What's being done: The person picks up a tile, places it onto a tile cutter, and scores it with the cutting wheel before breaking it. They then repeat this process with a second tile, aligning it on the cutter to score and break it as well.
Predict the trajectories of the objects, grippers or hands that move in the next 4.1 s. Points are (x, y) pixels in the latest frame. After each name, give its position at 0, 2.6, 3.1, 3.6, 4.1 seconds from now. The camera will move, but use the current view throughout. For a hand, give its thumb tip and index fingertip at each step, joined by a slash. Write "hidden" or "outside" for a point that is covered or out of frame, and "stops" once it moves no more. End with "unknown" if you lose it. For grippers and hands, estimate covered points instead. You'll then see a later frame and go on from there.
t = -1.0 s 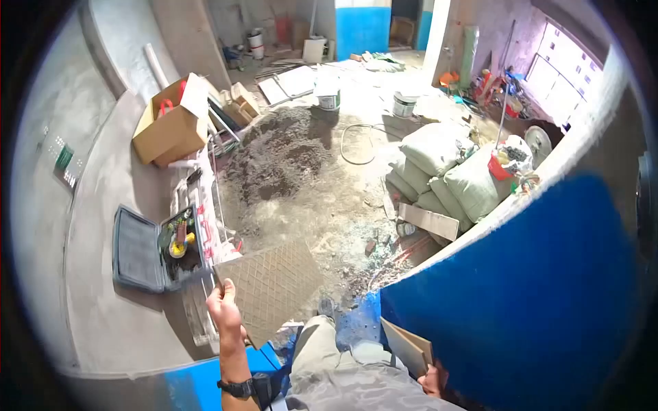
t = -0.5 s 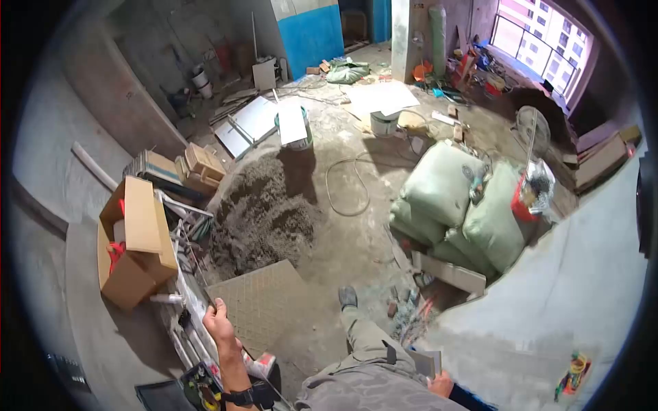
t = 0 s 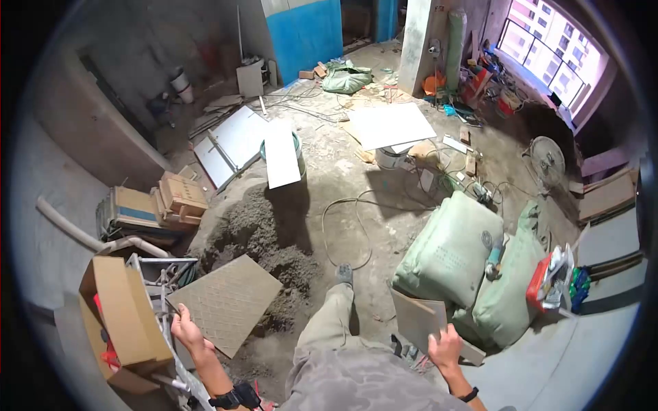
plain white rectangular tile: (226, 302) hidden (233, 77) (225, 79) (237, 117)
stained white tile stack: (419, 321) hidden (274, 129) stops

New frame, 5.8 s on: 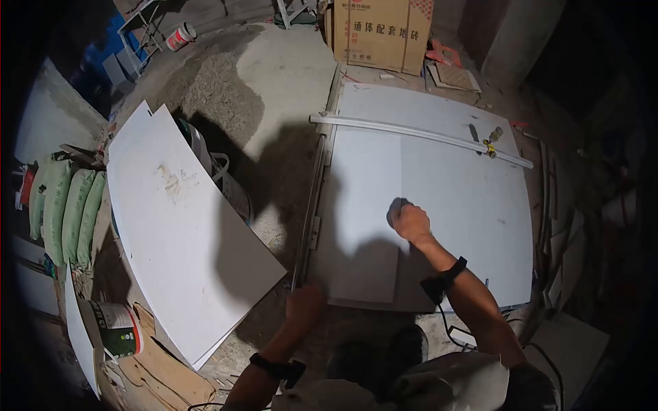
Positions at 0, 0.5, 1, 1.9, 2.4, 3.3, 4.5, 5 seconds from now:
stained white tile stack: (190, 231) (190, 231) (190, 231) (190, 231) (190, 231) (164, 244) (178, 162) (178, 162)
ruler-style tile cutter with yellow head: (422, 134) (422, 134) (422, 134) (422, 136) (426, 155) (424, 201) (439, 213) (438, 220)
left hand: (318, 295)/(312, 291) (317, 281)/(310, 278) (326, 244)/(299, 222) (295, 230)/(292, 228) (303, 231)/(301, 232) (151, 339)/(148, 316) (336, 207)/(332, 180) (355, 208)/(352, 203)
right hand: (394, 210)/(403, 217) (390, 210)/(403, 219) (373, 199)/(382, 202) (492, 145)/(485, 149) (502, 167)/(498, 174) (511, 216)/(506, 225) (508, 219)/(503, 231) (499, 225)/(502, 240)

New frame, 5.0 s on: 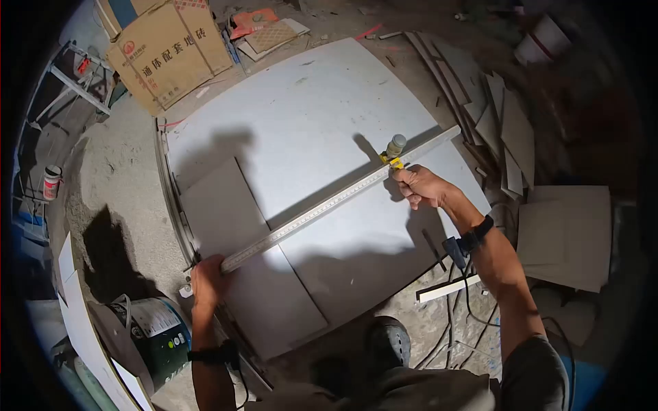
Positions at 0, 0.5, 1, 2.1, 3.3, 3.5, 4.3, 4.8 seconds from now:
ruler-style tile cutter with yellow head: (327, 206) (302, 222) (295, 225) (278, 248) stops
left hand: (230, 270)/(225, 267) (228, 268)/(221, 266) (232, 271)/(222, 267) (250, 276)/(245, 260) stops
right hand: (392, 172)/(407, 186) (390, 185)/(415, 185) (397, 182)/(412, 165) (271, 250)/(269, 256) (265, 262)/(275, 270) (263, 275)/(281, 273) (270, 266)/(270, 286) (264, 269)/(273, 282)

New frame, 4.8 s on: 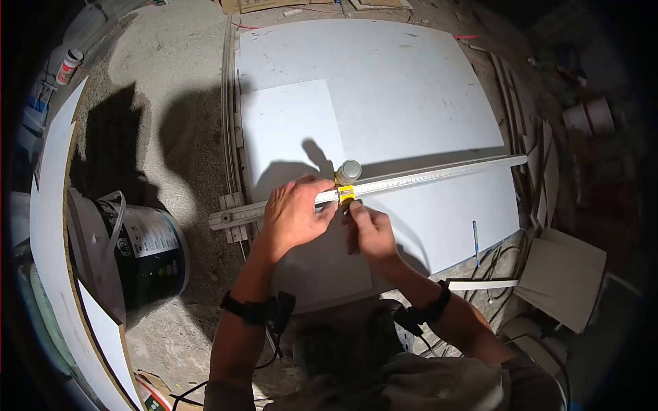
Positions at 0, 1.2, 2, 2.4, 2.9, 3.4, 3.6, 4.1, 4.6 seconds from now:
ruler-style tile cutter with yellow head: (375, 186) (374, 187) (380, 185) (376, 186) (371, 190) (358, 192) (363, 187) (346, 91) (334, 74)
left hand: (331, 205)/(330, 187) (332, 204)/(331, 187) (332, 203)/(330, 186) (326, 208)/(320, 185) (281, 225)/(262, 208) (343, 243)/(333, 217) (346, 240)/(328, 210) (348, 225)/(331, 196) (358, 184)/(347, 153)
right hand: (348, 205)/(348, 223) (354, 202)/(346, 223) (355, 199)/(344, 218) (366, 198)/(344, 215) (355, 200)/(345, 212) (359, 177)/(373, 157) (327, 191)/(335, 171) (302, 89)/(312, 87) (299, 71)/(307, 75)

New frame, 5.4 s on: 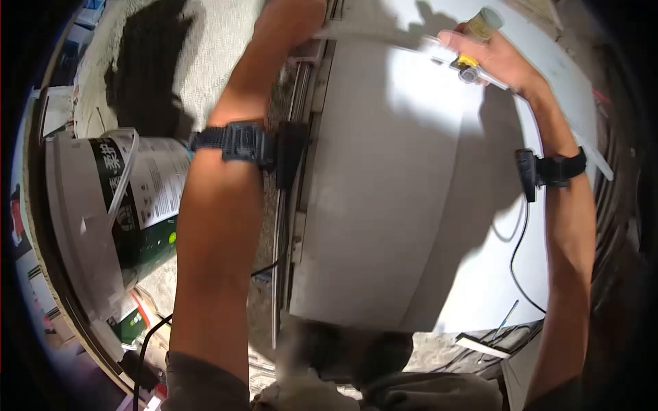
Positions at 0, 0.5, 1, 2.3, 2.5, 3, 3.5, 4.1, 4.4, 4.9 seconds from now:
ruler-style tile cutter with yellow head: (473, 64) (462, 54) (454, 70) (414, 359) (411, 359) (408, 361) (443, 318) (452, 289) (451, 287) (455, 272)
left hand: (319, 3)/(309, 23) (313, 5)/(303, 20) (309, 24)/(295, 36) (275, 307)/(269, 293) (275, 307)/(269, 293) (277, 308)/(270, 293) (276, 252)/(268, 238) (284, 212)/(271, 201) (282, 205)/(272, 200) (287, 192)/(276, 189)
right hand: (441, 39)/(453, 51) (440, 37)/(454, 48) (440, 62)/(453, 51) (373, 353)/(419, 316) (372, 356)/(410, 315) (375, 359)/(396, 341) (400, 313)/(419, 286) (411, 286)/(426, 253) (414, 285)/(429, 252) (420, 268)/(434, 233)

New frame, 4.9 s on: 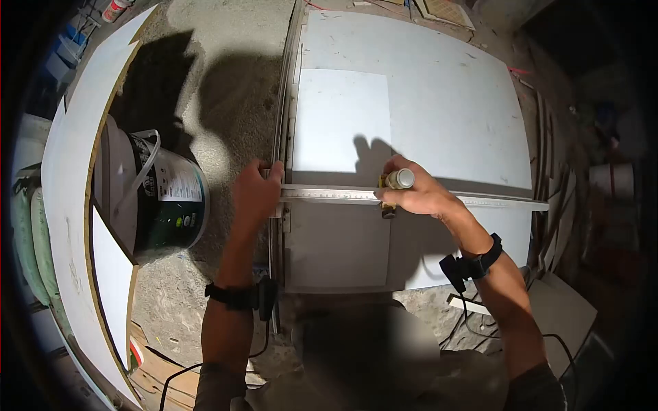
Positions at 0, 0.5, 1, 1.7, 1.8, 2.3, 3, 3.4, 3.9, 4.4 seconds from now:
ruler-style tile cutter with yellow head: (409, 197) (405, 195) (390, 182) (398, 191) (396, 191) (397, 235) (397, 307) (400, 317) (402, 327) (421, 344)
left hand: (279, 164)/(268, 171) (275, 163)/(267, 171) (268, 166)/(266, 168) (271, 168)/(266, 169) (272, 168)/(267, 169) (268, 211)/(265, 210) (270, 287)/(269, 280) (269, 296)/(269, 290) (275, 313)/(270, 304) (302, 353)/(288, 339)
right hand: (381, 195)/(385, 176) (374, 187)/(385, 183) (378, 181)/(383, 172) (378, 181)/(385, 177) (379, 181)/(386, 177) (380, 224)/(388, 217) (375, 299)/(381, 289) (375, 307)/(384, 298) (365, 329)/(380, 316) (379, 348)/(392, 336)

